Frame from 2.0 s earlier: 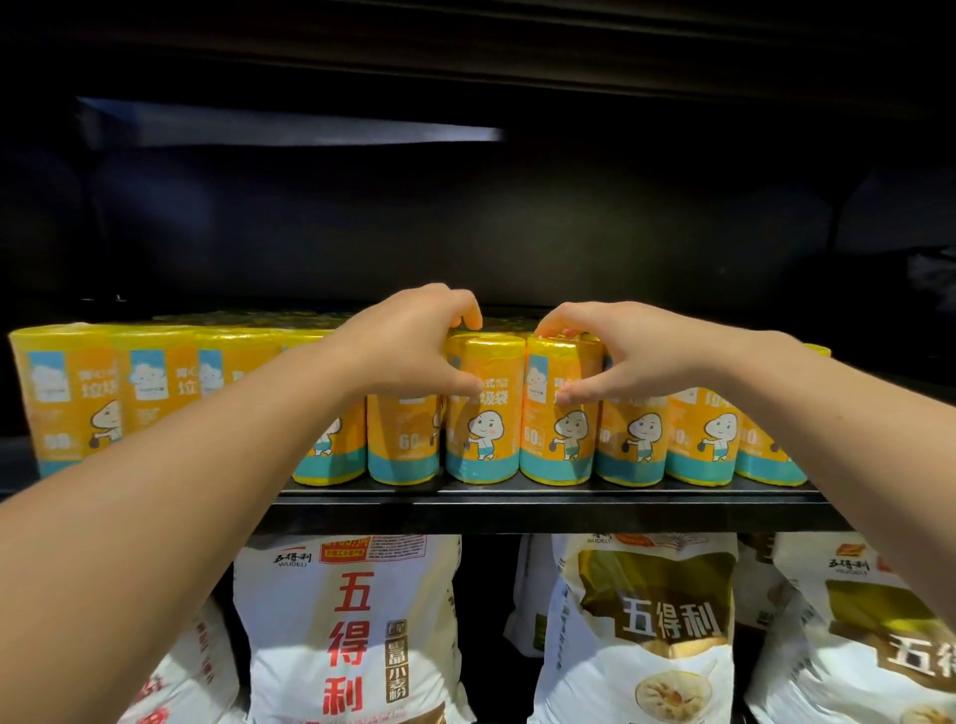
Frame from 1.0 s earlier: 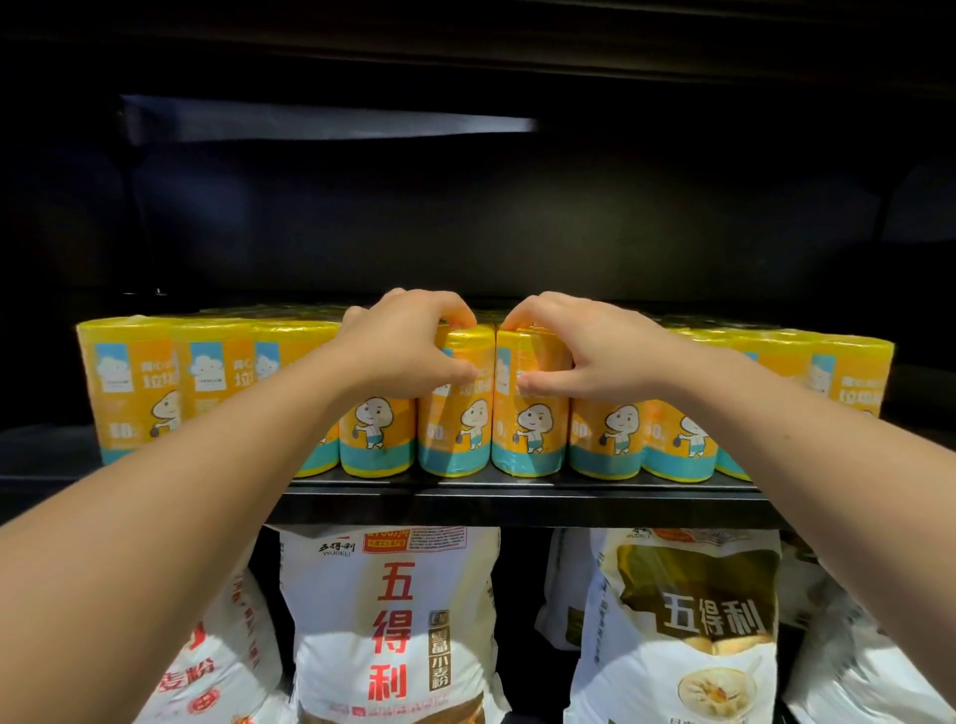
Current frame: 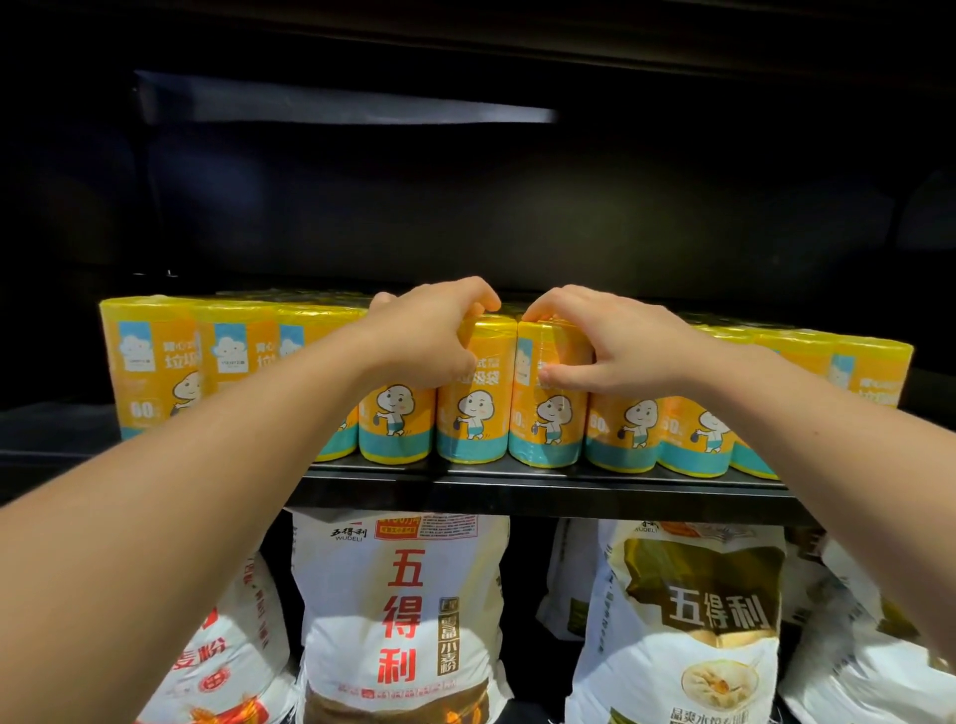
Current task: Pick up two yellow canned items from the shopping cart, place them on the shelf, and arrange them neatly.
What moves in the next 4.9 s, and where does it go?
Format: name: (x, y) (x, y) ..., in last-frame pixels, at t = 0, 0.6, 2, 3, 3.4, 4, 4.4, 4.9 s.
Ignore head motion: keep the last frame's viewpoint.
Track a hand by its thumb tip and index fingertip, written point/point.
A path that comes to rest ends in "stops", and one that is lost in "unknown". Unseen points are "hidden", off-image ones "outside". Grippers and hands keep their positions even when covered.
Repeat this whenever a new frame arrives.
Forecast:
yellow garbage bag roll: (241, 358) (241, 358) (241, 358) (241, 358) (241, 358) (241, 358) (241, 358) (224, 377)
yellow garbage bag roll: (318, 381) (318, 381) (318, 381) (292, 381) (282, 380) (282, 380) (281, 379) (274, 379)
yellow garbage bag roll: (550, 393) (533, 378) stops
left hand: (477, 358)/(500, 293) (451, 344)/(418, 298) (410, 327)/(402, 267) (349, 348)/(334, 306) (335, 353)/(337, 302) (319, 362)/(337, 303) (312, 364)/(322, 297) (256, 341)/(246, 300)
right hand: (532, 366)/(522, 305) (507, 348)/(505, 280) (443, 355)/(446, 273) (365, 353)/(378, 300) (369, 356)/(379, 302) (369, 357)/(379, 304) (364, 363)/(372, 303) (269, 346)/(292, 287)

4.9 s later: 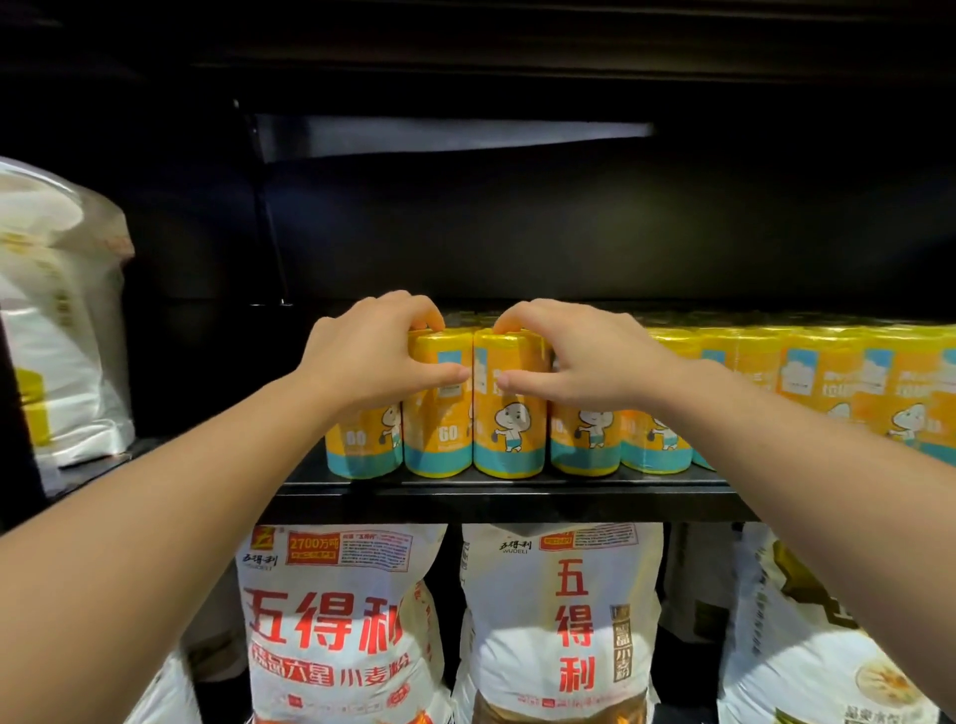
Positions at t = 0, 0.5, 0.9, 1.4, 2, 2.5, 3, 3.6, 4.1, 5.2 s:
left hand: (477, 367)/(445, 329) (457, 367)/(452, 325) (468, 367)/(451, 323) (467, 367)/(447, 323) (449, 370)/(452, 321) (445, 374)/(454, 321) (412, 344)/(408, 293) (390, 375)/(376, 323) (365, 375)/(376, 323) (357, 382)/(373, 328)
right hand: (492, 371)/(492, 314) (491, 373)/(492, 319) (490, 375)/(492, 321) (491, 374)/(492, 322) (491, 375)/(494, 323) (492, 376)/(494, 323) (498, 359)/(494, 313) (434, 369)/(428, 319) stops

